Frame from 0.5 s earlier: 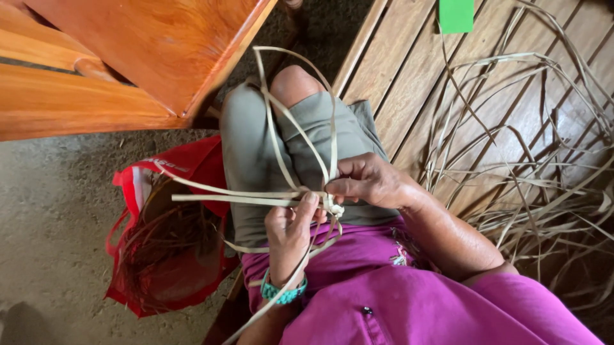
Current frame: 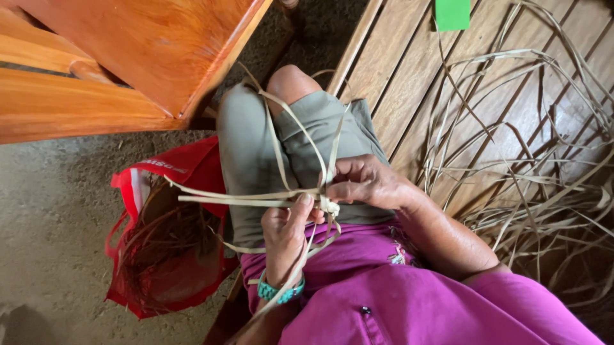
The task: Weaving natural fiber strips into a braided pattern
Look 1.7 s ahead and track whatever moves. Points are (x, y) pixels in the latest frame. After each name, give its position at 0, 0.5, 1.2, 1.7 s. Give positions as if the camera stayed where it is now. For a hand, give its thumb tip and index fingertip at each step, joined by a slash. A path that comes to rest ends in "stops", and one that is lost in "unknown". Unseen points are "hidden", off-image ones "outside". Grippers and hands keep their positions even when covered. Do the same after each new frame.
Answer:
right hand: (333, 195)/(326, 193) (325, 194)/(320, 193) (328, 201)/(344, 196) (325, 204)/(322, 197)

